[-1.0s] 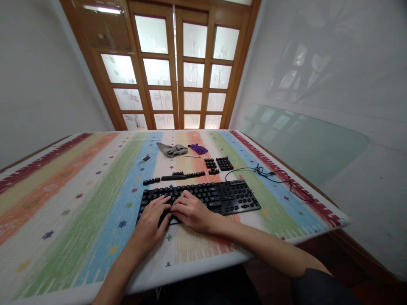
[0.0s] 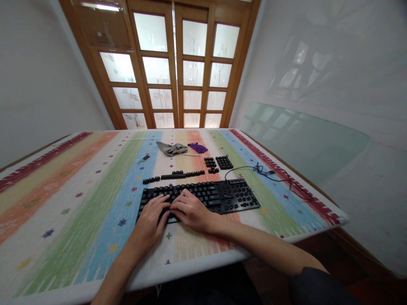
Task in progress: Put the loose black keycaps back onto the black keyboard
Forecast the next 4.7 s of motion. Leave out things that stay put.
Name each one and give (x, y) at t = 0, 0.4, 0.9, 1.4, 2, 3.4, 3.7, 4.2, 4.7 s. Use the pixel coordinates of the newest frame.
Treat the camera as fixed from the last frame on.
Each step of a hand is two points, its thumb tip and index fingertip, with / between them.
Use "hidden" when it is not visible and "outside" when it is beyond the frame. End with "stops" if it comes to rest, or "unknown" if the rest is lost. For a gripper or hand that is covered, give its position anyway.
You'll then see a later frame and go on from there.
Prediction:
small black keycap: (174, 173) (174, 173) (174, 173) (174, 173) (174, 173) (172, 170) (172, 170) (172, 176) (178, 196)
right hand: (170, 211)/(171, 214) (170, 211)/(171, 212) (172, 211)/(171, 213) (172, 211)/(171, 213) (172, 213)/(172, 213) (173, 173)/(170, 174) (172, 171)/(169, 171) (174, 178)/(170, 178) (182, 199)/(177, 198)

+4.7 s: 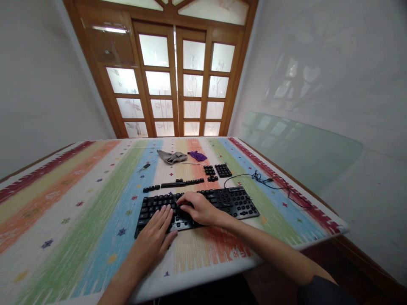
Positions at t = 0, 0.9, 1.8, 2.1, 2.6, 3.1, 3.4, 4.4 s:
small black keycap: (178, 204) (177, 214) hidden hidden hidden hidden (178, 215) (178, 215)
left hand: (175, 233)/(176, 211) (175, 220)/(178, 215) stops
right hand: (182, 208)/(177, 206) (178, 219)/(175, 219) (177, 221)/(179, 223) (178, 221)/(179, 224) (179, 220)/(176, 223) stops

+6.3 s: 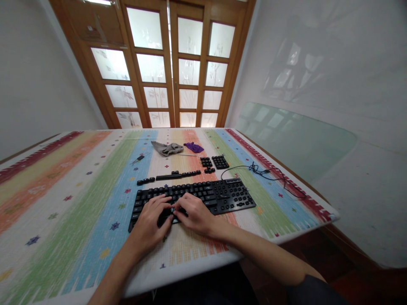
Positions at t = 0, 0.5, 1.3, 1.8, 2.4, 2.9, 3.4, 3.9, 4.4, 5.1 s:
small black keycap: (173, 173) (173, 173) (173, 173) (173, 171) (173, 169) (178, 206) (178, 208) (177, 206) (178, 208) hidden
left hand: (170, 214)/(174, 209) (170, 212)/(174, 209) (173, 218)/(180, 202) (175, 220)/(180, 202) (175, 220)/(179, 200) (175, 220)/(179, 201) (174, 216)/(177, 202) (173, 215)/(179, 207) (174, 213)/(179, 210) (178, 222)/(183, 207)
right hand: (176, 211)/(175, 213) (175, 210)/(175, 213) (179, 179)/(175, 181) (174, 173)/(173, 175) (174, 170)/(173, 170) (179, 210)/(177, 208) (179, 212)/(181, 216) (179, 211)/(180, 213) (178, 215)/(180, 214) (181, 171)/(179, 172)

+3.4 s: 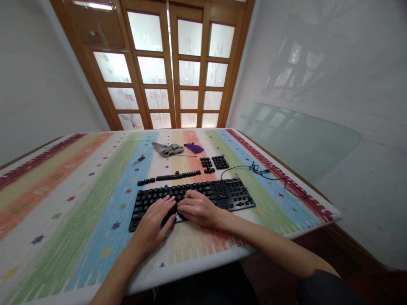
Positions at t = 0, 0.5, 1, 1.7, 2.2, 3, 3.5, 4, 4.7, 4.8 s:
small black keycap: (177, 173) (177, 173) (177, 173) (177, 173) (176, 172) (182, 191) (183, 207) (183, 205) (183, 205) hidden
left hand: (173, 216)/(177, 202) (173, 215)/(178, 207) (174, 213)/(178, 210) (177, 222)/(183, 207) (178, 224)/(183, 205) (179, 223)/(183, 202) (178, 222)/(182, 206) (178, 222)/(183, 205) (177, 221)/(185, 207) (177, 221)/(186, 208)
right hand: (179, 212)/(181, 216) (178, 211)/(179, 213) (178, 215)/(179, 214) (181, 172)/(178, 173) (177, 172)/(175, 173) (184, 194)/(184, 192) (184, 210)/(185, 212) (184, 209)/(186, 211) (185, 209)/(187, 212) (184, 212)/(186, 214)

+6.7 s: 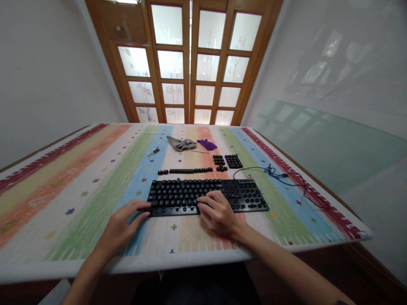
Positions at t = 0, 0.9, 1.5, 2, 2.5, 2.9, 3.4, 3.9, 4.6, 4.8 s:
black modifier keycap: (160, 173) (160, 173) (160, 171) (153, 174) (153, 211) (153, 210) hidden hidden hidden hidden
left hand: (149, 212)/(150, 207) (147, 213)/(151, 210) (149, 215)/(150, 213) (146, 214)/(149, 206) (150, 216)/(152, 207) (150, 216)/(153, 208) (150, 215)/(154, 211) (153, 217)/(160, 203) stops
right hand: (202, 209)/(198, 212) (172, 181)/(170, 181) (160, 174)/(158, 173) (153, 177)/(151, 175) (154, 215)/(154, 214) (152, 214)/(155, 214) (152, 219)/(156, 217) (159, 182)/(160, 183) (164, 171)/(162, 171) (163, 177)/(161, 176)

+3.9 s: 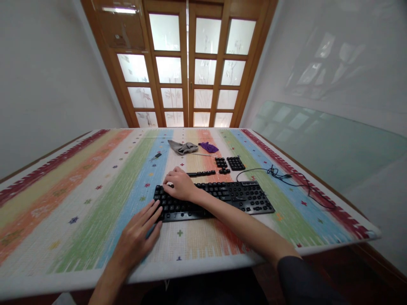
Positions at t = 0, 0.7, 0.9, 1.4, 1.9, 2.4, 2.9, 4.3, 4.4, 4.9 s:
black modifier keycap: (168, 175) (167, 173) (166, 179) (170, 210) (168, 216) (166, 216) (166, 217) (170, 217) stops
left hand: (159, 223)/(165, 209) (160, 224)/(166, 208) (160, 225)/(165, 208) (159, 224)/(163, 206) (159, 224)/(162, 206) (159, 223)/(163, 206) (159, 223)/(162, 205) (170, 208)/(171, 188) (172, 201)/(172, 182) (175, 191)/(177, 177)
right hand: (163, 186)/(164, 188) (167, 176)/(165, 176) (166, 181)/(165, 181) (170, 213)/(169, 210) (168, 219)/(168, 219) (167, 218)/(169, 221) (166, 218)/(169, 222) (190, 176)/(188, 175) stops

